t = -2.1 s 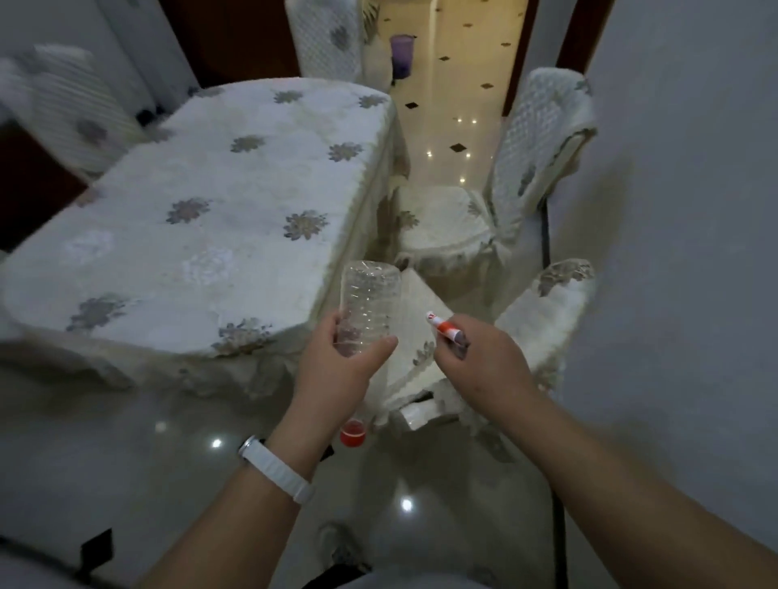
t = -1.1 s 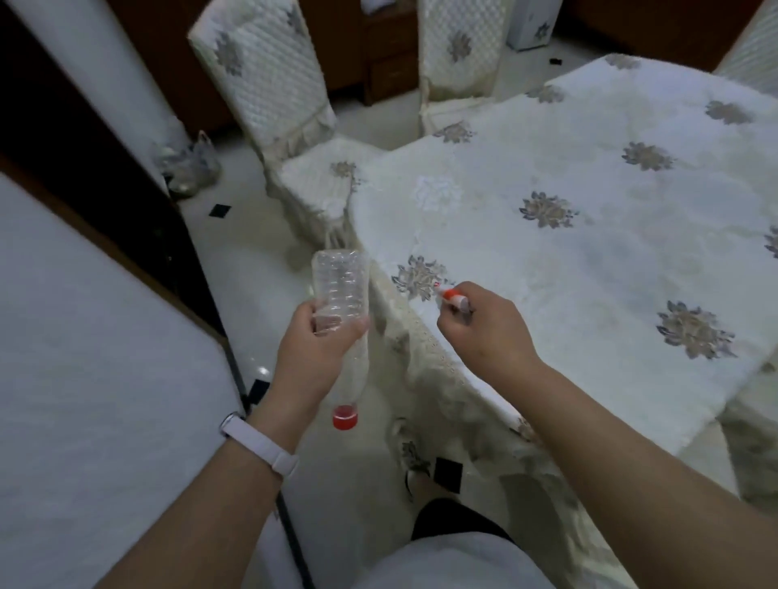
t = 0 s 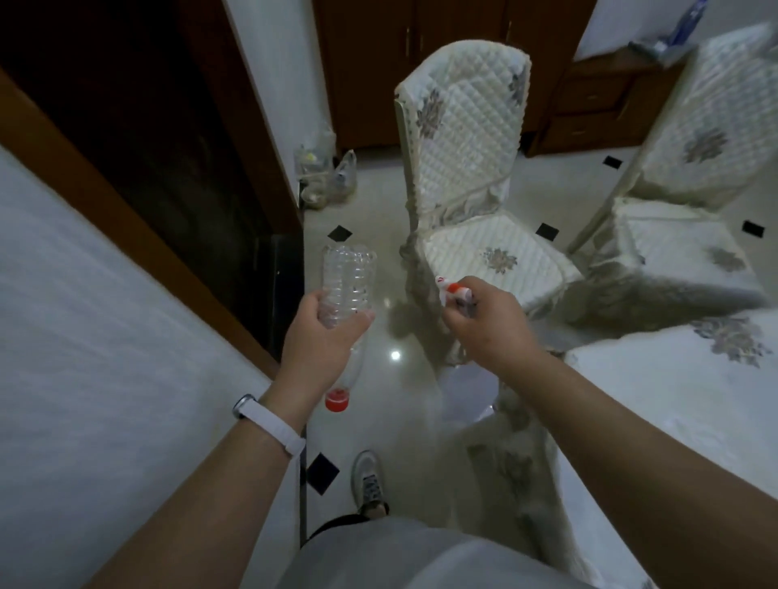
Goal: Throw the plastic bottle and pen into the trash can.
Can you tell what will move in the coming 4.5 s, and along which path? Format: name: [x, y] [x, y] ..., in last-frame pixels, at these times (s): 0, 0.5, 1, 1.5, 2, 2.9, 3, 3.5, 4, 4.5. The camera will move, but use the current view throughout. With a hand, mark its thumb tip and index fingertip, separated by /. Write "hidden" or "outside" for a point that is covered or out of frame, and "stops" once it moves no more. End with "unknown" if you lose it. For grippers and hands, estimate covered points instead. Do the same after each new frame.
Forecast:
clear plastic bottle with red cap: [344, 322] [304, 181] [311, 91] [328, 42] outside outside outside outside outside outside
red and white marker pen: [457, 290] [389, 149] [374, 68] [382, 32] outside outside outside outside outside outside
left hand: [370, 309]/[344, 290] [324, 168]/[304, 154] [327, 85]/[312, 75] [343, 41]/[331, 28] outside outside outside outside outside outside
right hand: [449, 297]/[454, 307] [385, 155]/[390, 167] [374, 77]/[375, 81] [381, 40]/[382, 40] outside outside outside outside outside outside

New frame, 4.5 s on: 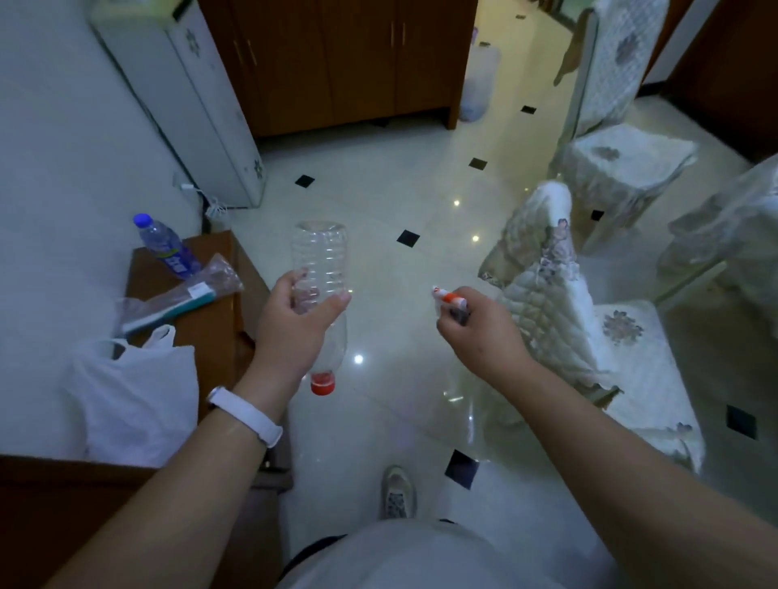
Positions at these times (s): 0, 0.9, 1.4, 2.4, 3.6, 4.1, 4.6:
clear plastic bottle with red cap: [321, 304] [359, 112] [423, 67] [481, 1] outside outside outside
red and white marker pen: [451, 300] [435, 102] [479, 75] outside outside outside outside
left hand: [344, 293]/[317, 271] [375, 104]/[362, 103] [428, 78]/[422, 61] outside outside outside outside
right hand: [444, 305]/[449, 320] [433, 109]/[434, 112] [474, 81]/[476, 85] outside outside outside outside

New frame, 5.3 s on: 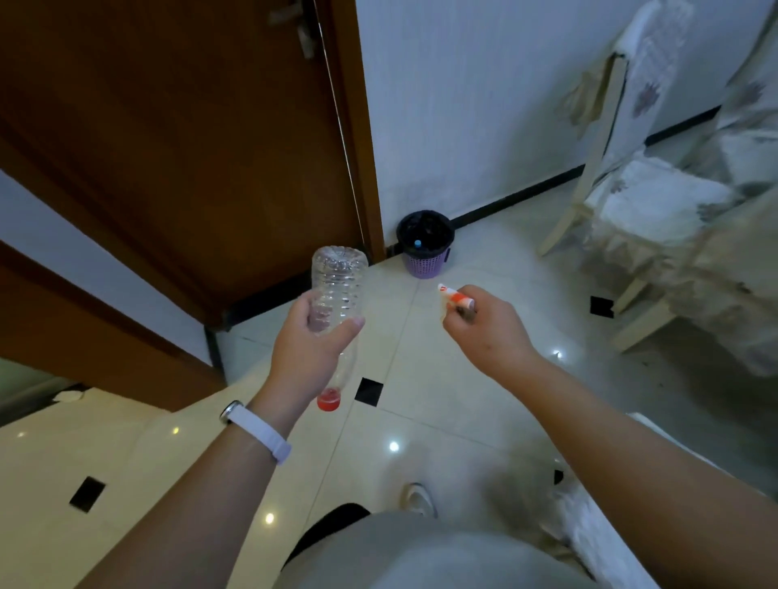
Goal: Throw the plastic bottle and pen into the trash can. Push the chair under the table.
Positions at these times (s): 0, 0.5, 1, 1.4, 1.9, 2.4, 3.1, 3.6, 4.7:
clear plastic bottle with red cap: [336, 324] [350, 205] [366, 142] [400, 130] [428, 141] [429, 196] [435, 208] hidden hidden
red and white marker pen: [457, 298] [441, 194] [437, 141] [463, 134] [471, 156] [445, 216] hidden hidden hidden
left hand: [358, 315]/[334, 291] [365, 197]/[349, 185] [379, 141]/[368, 134] [414, 127]/[401, 127] [439, 140]/[429, 138] [433, 202]/[431, 193] [433, 211]/[433, 204] [469, 133]/[473, 135] [609, 13]/[619, 7]
right hand: [451, 310]/[457, 321] [439, 205]/[443, 210] [437, 148]/[438, 152] [461, 138]/[461, 142] [471, 158]/[471, 160] [444, 217]/[446, 219] [448, 211]/[453, 215] [483, 135]/[494, 141] [632, 20]/[649, 22]

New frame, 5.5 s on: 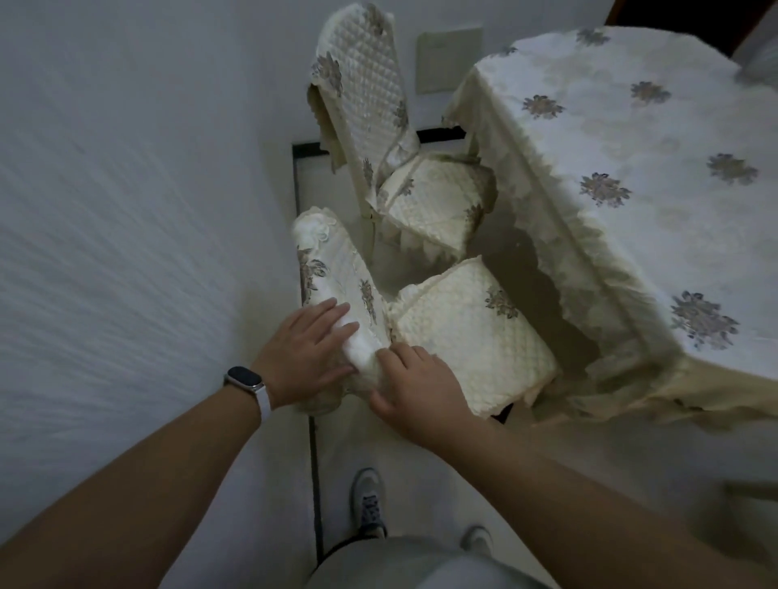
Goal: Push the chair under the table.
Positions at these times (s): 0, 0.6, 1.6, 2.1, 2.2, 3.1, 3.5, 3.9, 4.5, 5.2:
chair with quilted cream cover: [407, 328] [406, 329] [479, 282] [510, 250] [518, 243] [484, 235] [484, 238] [491, 222] [513, 213] [532, 204]
left hand: [352, 362]/[349, 323] [338, 336]/[342, 296] [528, 219]/[507, 196] [527, 143]/[531, 126] [524, 136]/[533, 116] [490, 134]/[498, 128] [483, 158]/[492, 147] [491, 150]/[505, 142] [507, 167]/[524, 154] [522, 166]/[542, 160]
right hand: [371, 388]/[384, 367] [348, 373]/[372, 355] [519, 231]/[536, 225] [562, 185]/[580, 174] [570, 178]/[590, 165] [522, 185]/[543, 184] [515, 214]/[540, 206] [514, 200]/[539, 196] [532, 201]/[552, 208] [551, 214]/[569, 210]

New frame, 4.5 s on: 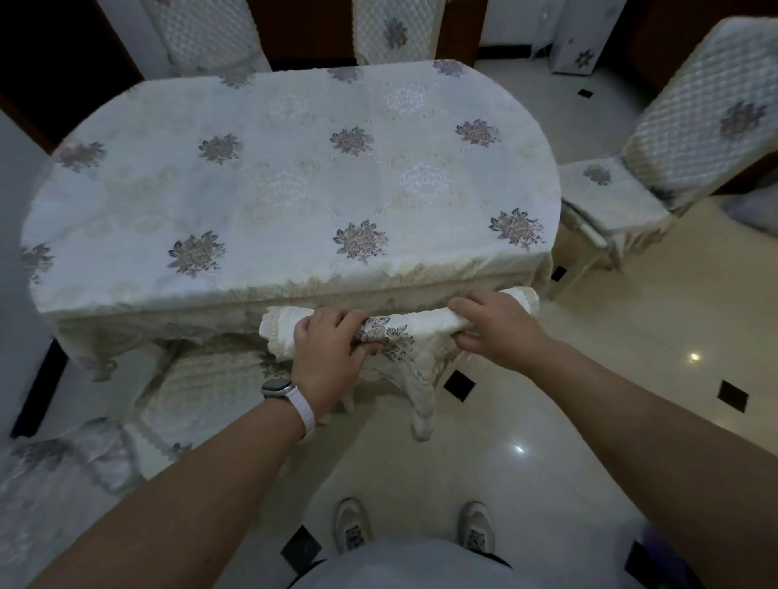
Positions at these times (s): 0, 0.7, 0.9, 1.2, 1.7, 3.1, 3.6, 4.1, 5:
chair with quilted cream cover: [404, 349] [410, 327] [411, 326] [274, 365] stops
chair with quilted cream cover: [109, 461] [109, 461] [109, 461] [109, 461] [109, 461] [109, 461] [82, 511] [97, 497] [128, 474]
left hand: [373, 345]/[365, 320] [365, 325]/[367, 299] [370, 333]/[363, 305] [345, 382]/[330, 352] [186, 478]/[163, 444] outside outside outside outside
right hand: [457, 337]/[455, 315] [457, 317]/[452, 296] [453, 318]/[442, 293] [420, 337]/[411, 311] [253, 417]/[241, 374] outside outside outside outside

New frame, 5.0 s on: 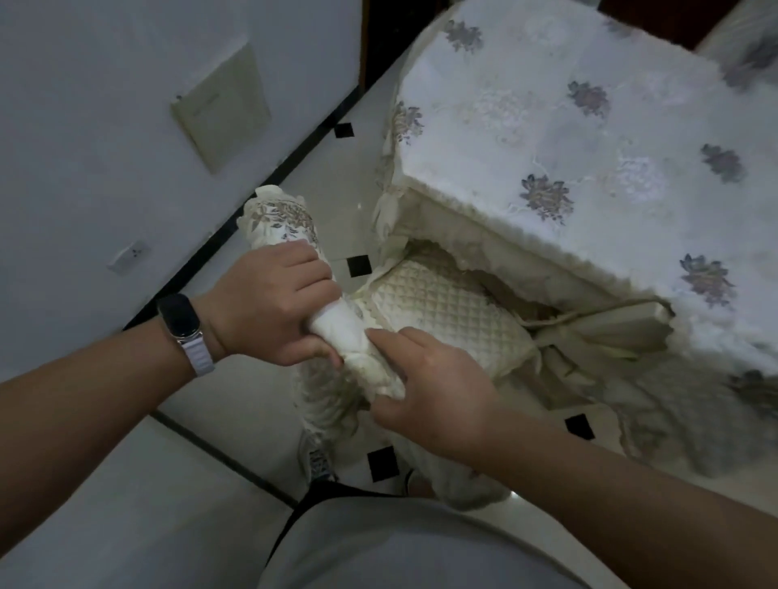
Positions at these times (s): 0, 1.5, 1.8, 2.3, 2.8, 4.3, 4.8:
chair with quilted cream cover: [371, 340] [406, 322] [414, 327] [415, 337] [430, 359] [465, 331] [460, 312]
left hand: [351, 338]/[328, 290] [418, 254]/[417, 211] [429, 240]/[421, 211] [410, 262]/[401, 235] [456, 307]/[437, 274] [515, 307]/[500, 280] [490, 272]/[486, 252]
right hand: [366, 398]/[359, 330] [480, 320]/[492, 293] [487, 304]/[510, 294] [465, 318]/[493, 319] [527, 349]/[552, 355] [578, 337]/[588, 316] [553, 300]/[562, 287]

